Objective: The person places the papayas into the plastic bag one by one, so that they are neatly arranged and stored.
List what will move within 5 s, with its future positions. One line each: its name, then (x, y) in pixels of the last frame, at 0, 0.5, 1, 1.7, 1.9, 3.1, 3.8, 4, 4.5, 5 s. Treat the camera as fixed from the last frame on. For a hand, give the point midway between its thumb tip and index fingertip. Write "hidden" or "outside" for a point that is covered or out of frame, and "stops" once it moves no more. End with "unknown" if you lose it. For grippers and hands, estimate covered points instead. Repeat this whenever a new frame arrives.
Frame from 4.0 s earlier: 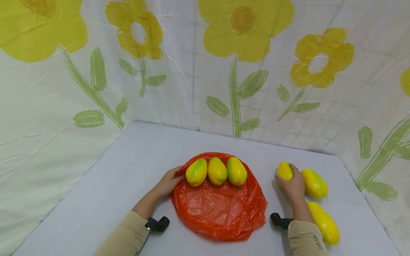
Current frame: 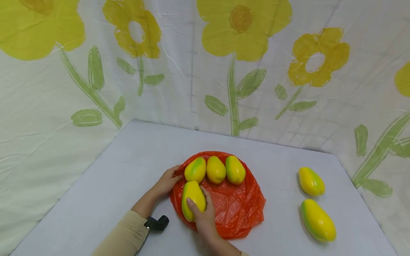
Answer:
right hand: (193, 191) (191, 192) (190, 193) (191, 194) (195, 194) (247, 186) (294, 190) (305, 191) (332, 192) (340, 195)

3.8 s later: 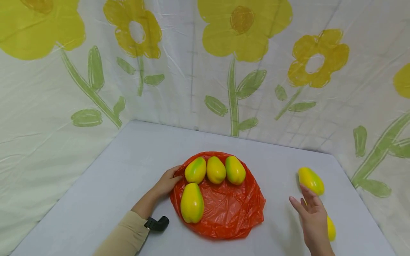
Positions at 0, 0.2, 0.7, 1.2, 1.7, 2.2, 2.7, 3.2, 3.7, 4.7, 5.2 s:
yellow papaya: (324, 223) (324, 223) (324, 223) (324, 223) (324, 223) (318, 221) (318, 222) (319, 222) (319, 221) (333, 210) hidden
right hand: (294, 190) (305, 191) (331, 192) (339, 195) (322, 201) (313, 205) (311, 206) (313, 205) (316, 204) (333, 191) unknown

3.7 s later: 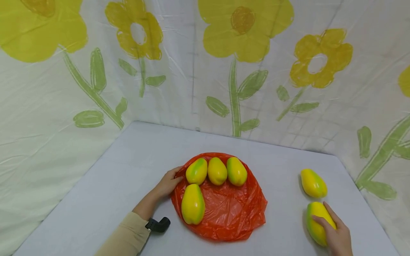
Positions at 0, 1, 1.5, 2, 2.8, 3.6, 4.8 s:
yellow papaya: (321, 224) (334, 212) hidden hidden (252, 190) (226, 192) (214, 203)
right hand: (319, 206) (337, 193) unknown

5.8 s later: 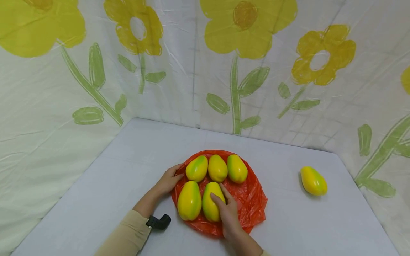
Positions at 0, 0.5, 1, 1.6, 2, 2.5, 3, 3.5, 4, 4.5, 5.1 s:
right hand: (213, 187) (212, 187) (215, 186) (222, 181) (244, 173) (269, 169) (288, 165) (306, 160) (318, 166) (312, 171) (309, 171)

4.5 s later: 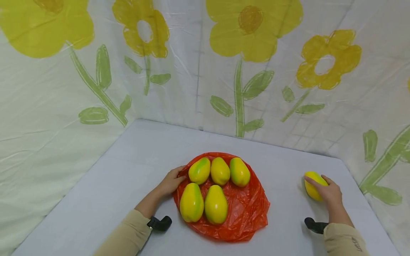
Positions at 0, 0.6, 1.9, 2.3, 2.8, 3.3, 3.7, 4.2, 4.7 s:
yellow papaya: (315, 186) (313, 185) (314, 185) (314, 186) (316, 181) (314, 179) (313, 179) (314, 181) (308, 182)
right hand: (316, 175) (312, 175) (314, 175) (315, 174) (317, 168) (316, 166) (315, 167) (317, 169) (310, 169)

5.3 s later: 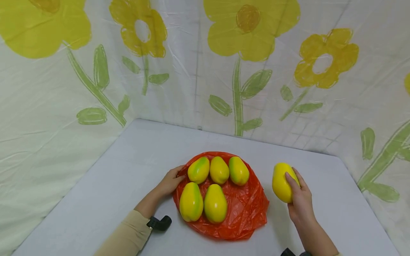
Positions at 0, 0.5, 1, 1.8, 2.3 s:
yellow papaya: (285, 183) (260, 191) (251, 195) (243, 200) (241, 202)
right hand: (288, 170) (263, 176) (253, 180) (246, 186) (245, 188)

